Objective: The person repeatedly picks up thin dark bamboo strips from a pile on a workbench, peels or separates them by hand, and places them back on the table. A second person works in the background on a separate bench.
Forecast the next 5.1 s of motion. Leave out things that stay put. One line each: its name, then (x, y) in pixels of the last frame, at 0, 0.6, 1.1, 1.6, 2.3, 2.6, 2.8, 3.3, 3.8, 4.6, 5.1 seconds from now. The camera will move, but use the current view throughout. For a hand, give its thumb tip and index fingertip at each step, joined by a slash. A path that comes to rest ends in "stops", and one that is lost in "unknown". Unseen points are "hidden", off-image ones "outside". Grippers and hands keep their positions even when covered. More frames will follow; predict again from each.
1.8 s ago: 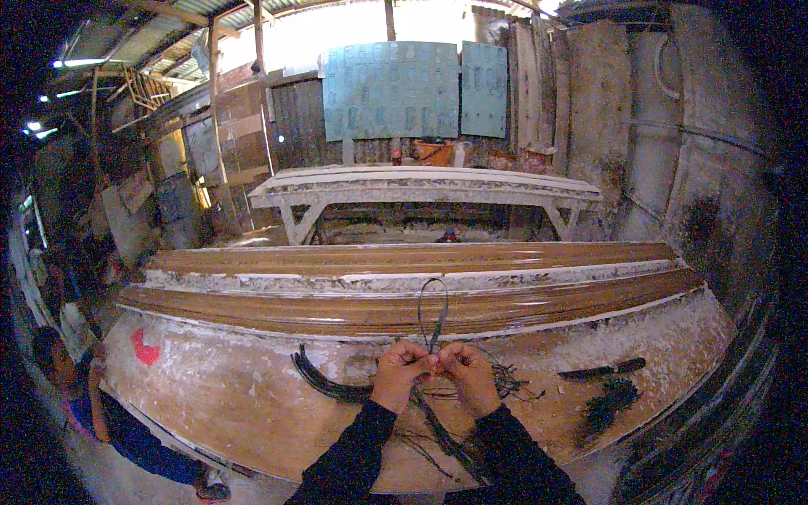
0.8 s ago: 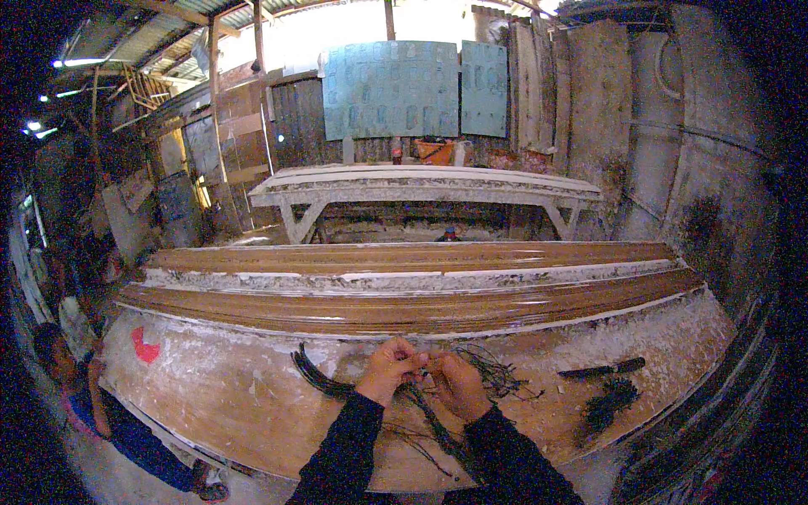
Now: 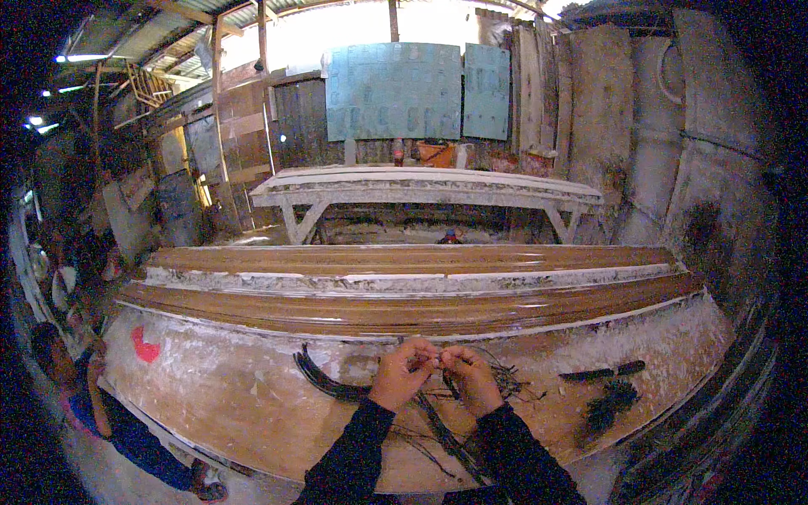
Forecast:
thin dark bamboo strip: (449, 381) (444, 362) (439, 361) (437, 362) (451, 397) (455, 398) (455, 399) (458, 401) (459, 405) (465, 362) (435, 361)
left hand: (435, 359)/(432, 352) (433, 358)/(423, 340) (436, 363)/(417, 327) (432, 356)/(411, 329) (435, 360)/(435, 352) (438, 362)/(440, 357) (439, 363)/(442, 359) (434, 361)/(433, 361) (422, 352)/(421, 350) (428, 362)/(426, 344) (413, 349)/(407, 349)
right hand: (446, 356)/(445, 358) (441, 362)/(443, 355) (445, 360)/(449, 357) (440, 360)/(441, 361) (442, 361)/(444, 363) (442, 361)/(445, 358) (440, 364)/(443, 360) (438, 364)/(440, 362) (435, 368)/(443, 352) (480, 337)/(477, 334) (449, 366)/(446, 351)

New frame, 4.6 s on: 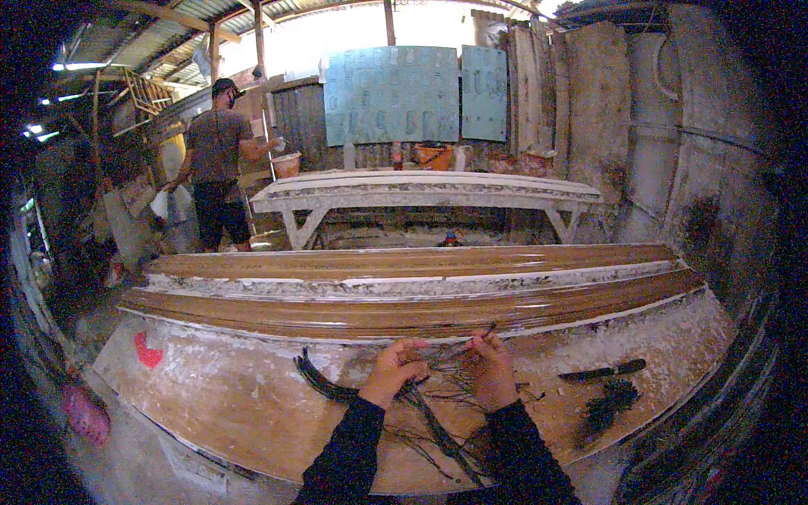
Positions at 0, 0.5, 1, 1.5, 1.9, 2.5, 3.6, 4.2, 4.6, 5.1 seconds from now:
thin dark bamboo strip: (462, 364) (432, 363) (462, 365) (400, 370) (424, 360) (457, 362) (429, 363) (443, 357) (410, 361) (419, 361)
left hand: (426, 364)/(424, 347) (410, 351)/(405, 351) (441, 388)/(431, 387) (384, 343)/(384, 339) (409, 358)/(405, 356) (441, 388)/(430, 385) (420, 372)/(414, 368) (417, 371)/(408, 370) (386, 343)/(380, 341) (407, 358)/(401, 355)
right hand: (477, 339)/(474, 336) (446, 368)/(443, 353) (466, 348)/(470, 335) (425, 393)/(416, 389) (436, 372)/(438, 367) (467, 350)/(466, 343) (436, 375)/(443, 370) (459, 353)/(459, 347) (427, 381)/(424, 375) (434, 384)/(437, 380)

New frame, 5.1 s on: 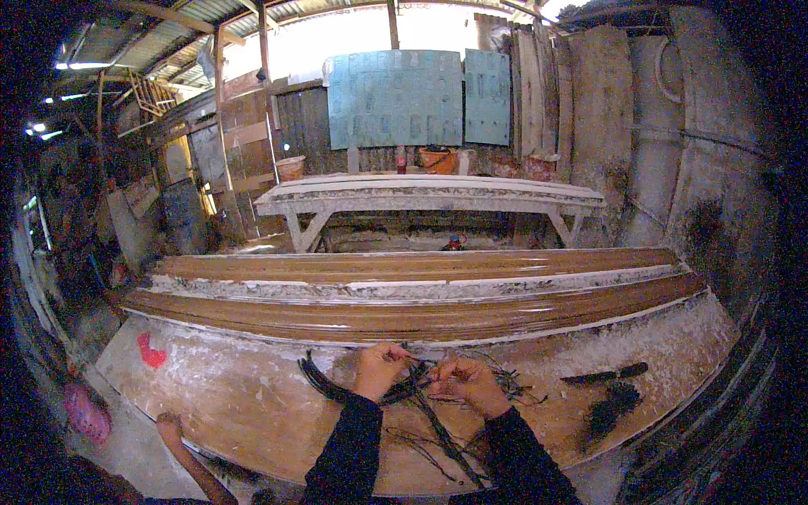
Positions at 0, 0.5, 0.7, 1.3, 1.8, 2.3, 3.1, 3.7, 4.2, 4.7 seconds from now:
thin dark bamboo strip: (423, 364) (458, 369) (444, 356) (412, 369) (452, 364) (460, 361) (434, 361) (470, 368) (408, 366) (448, 361)
left hand: (412, 361)/(405, 358) (446, 403)/(437, 397) (417, 366)/(409, 368) (401, 354)/(402, 355) (442, 380)/(437, 378) (438, 373)/(433, 373) (422, 362)/(420, 359) (468, 400)/(465, 400) (396, 345)/(394, 344) (431, 369)/(432, 367)
right hand: (438, 387)/(441, 383) (467, 358)/(462, 349) (459, 357)/(459, 351) (425, 402)/(418, 392) (457, 359)/(463, 356) (470, 347)/(471, 344) (444, 374)/(455, 372) (477, 347)/(475, 344) (434, 391)/(428, 391) (461, 359)/(469, 359)

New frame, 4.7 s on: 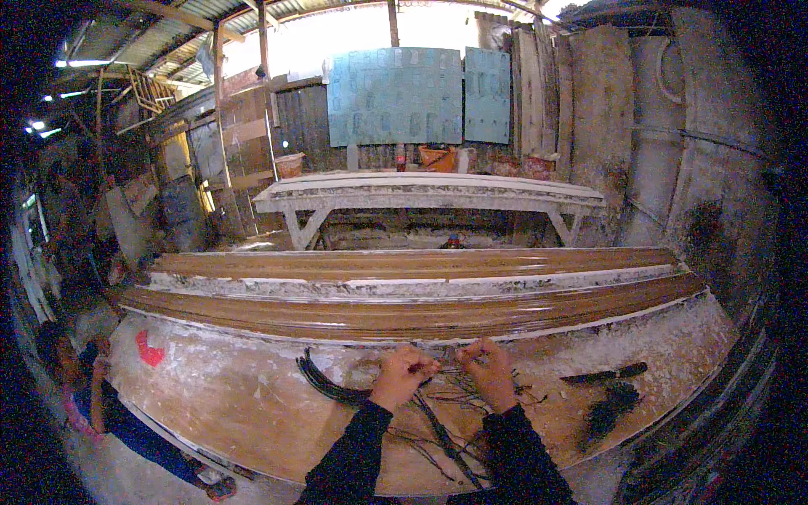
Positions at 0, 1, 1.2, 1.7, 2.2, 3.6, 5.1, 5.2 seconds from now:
thin dark bamboo strip: (448, 360) (421, 364) (424, 363) (469, 368) (455, 363) (479, 376) hidden hidden
thin dark bamboo strip: hidden hidden hidden hidden hidden (427, 411) (457, 331) (447, 300)
left hand: (431, 368)/(432, 366) (406, 350)/(402, 345) (410, 350)/(406, 347) (462, 390)/(461, 387) (428, 363)/(428, 362) (408, 373)/(416, 370) (394, 356)/(391, 350) (406, 356)/(402, 353)
right hand: (461, 358)/(469, 358) (442, 389)/(438, 383) (444, 388)/(443, 380) (474, 350)/(480, 350) (465, 355)/(468, 355) (476, 359)/(487, 361) (529, 328)/(525, 312) (517, 331)/(517, 318)

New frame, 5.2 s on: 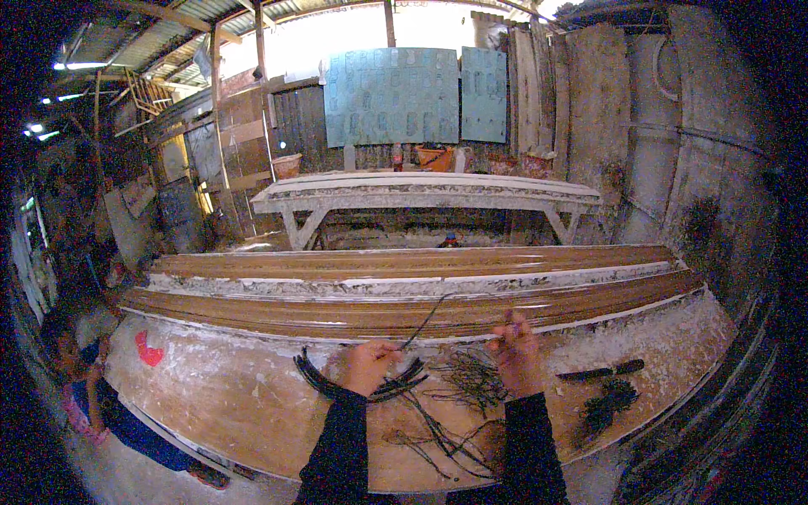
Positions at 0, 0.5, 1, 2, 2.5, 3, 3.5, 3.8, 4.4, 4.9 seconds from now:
thin dark bamboo strip: (442, 298) (438, 284) (430, 281) (418, 284) (414, 297) (409, 298) (398, 299) (380, 295) (412, 289) (425, 296)
left hand: (401, 354)/(398, 351) (429, 359)/(429, 359) (426, 360)/(428, 360) (429, 362)/(433, 362) (425, 359)/(428, 360) (421, 354)/(425, 356) (426, 353)/(429, 356) (428, 355)/(428, 357) (431, 360)/(423, 362) (432, 362)/(424, 360)
right hand: (511, 328)/(511, 315) (443, 361)/(447, 361) (436, 364)/(439, 364) (437, 367)/(442, 365) (433, 367)/(436, 362) (432, 375)/(429, 364) (439, 358)/(439, 356) (437, 360)/(438, 359) (438, 363)/(434, 368) (440, 359)/(440, 363)

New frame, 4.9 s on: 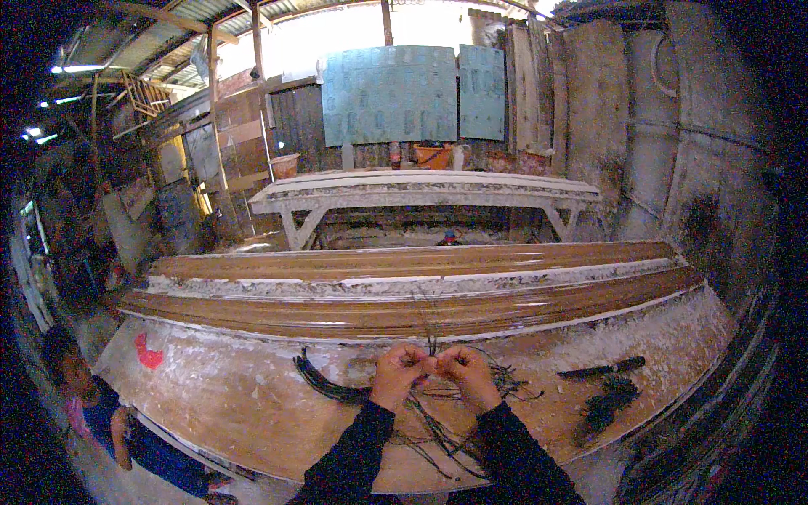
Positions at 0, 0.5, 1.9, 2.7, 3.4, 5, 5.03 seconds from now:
thin dark bamboo strip: (424, 295) (449, 306) (439, 363) (435, 357) (446, 346) (397, 355) (398, 353)
left hand: (432, 362)/(424, 359) (425, 357)/(415, 349) (436, 365)/(431, 354) (429, 356)/(422, 348) (432, 360)/(424, 349) (393, 352)/(387, 344) (393, 351)/(387, 343)
right hand: (440, 359)/(440, 362) (436, 371)/(434, 370) (446, 355)/(446, 359) (439, 358)/(440, 351) (442, 359)/(446, 356) (410, 348)/(408, 352) (409, 347)/(407, 350)

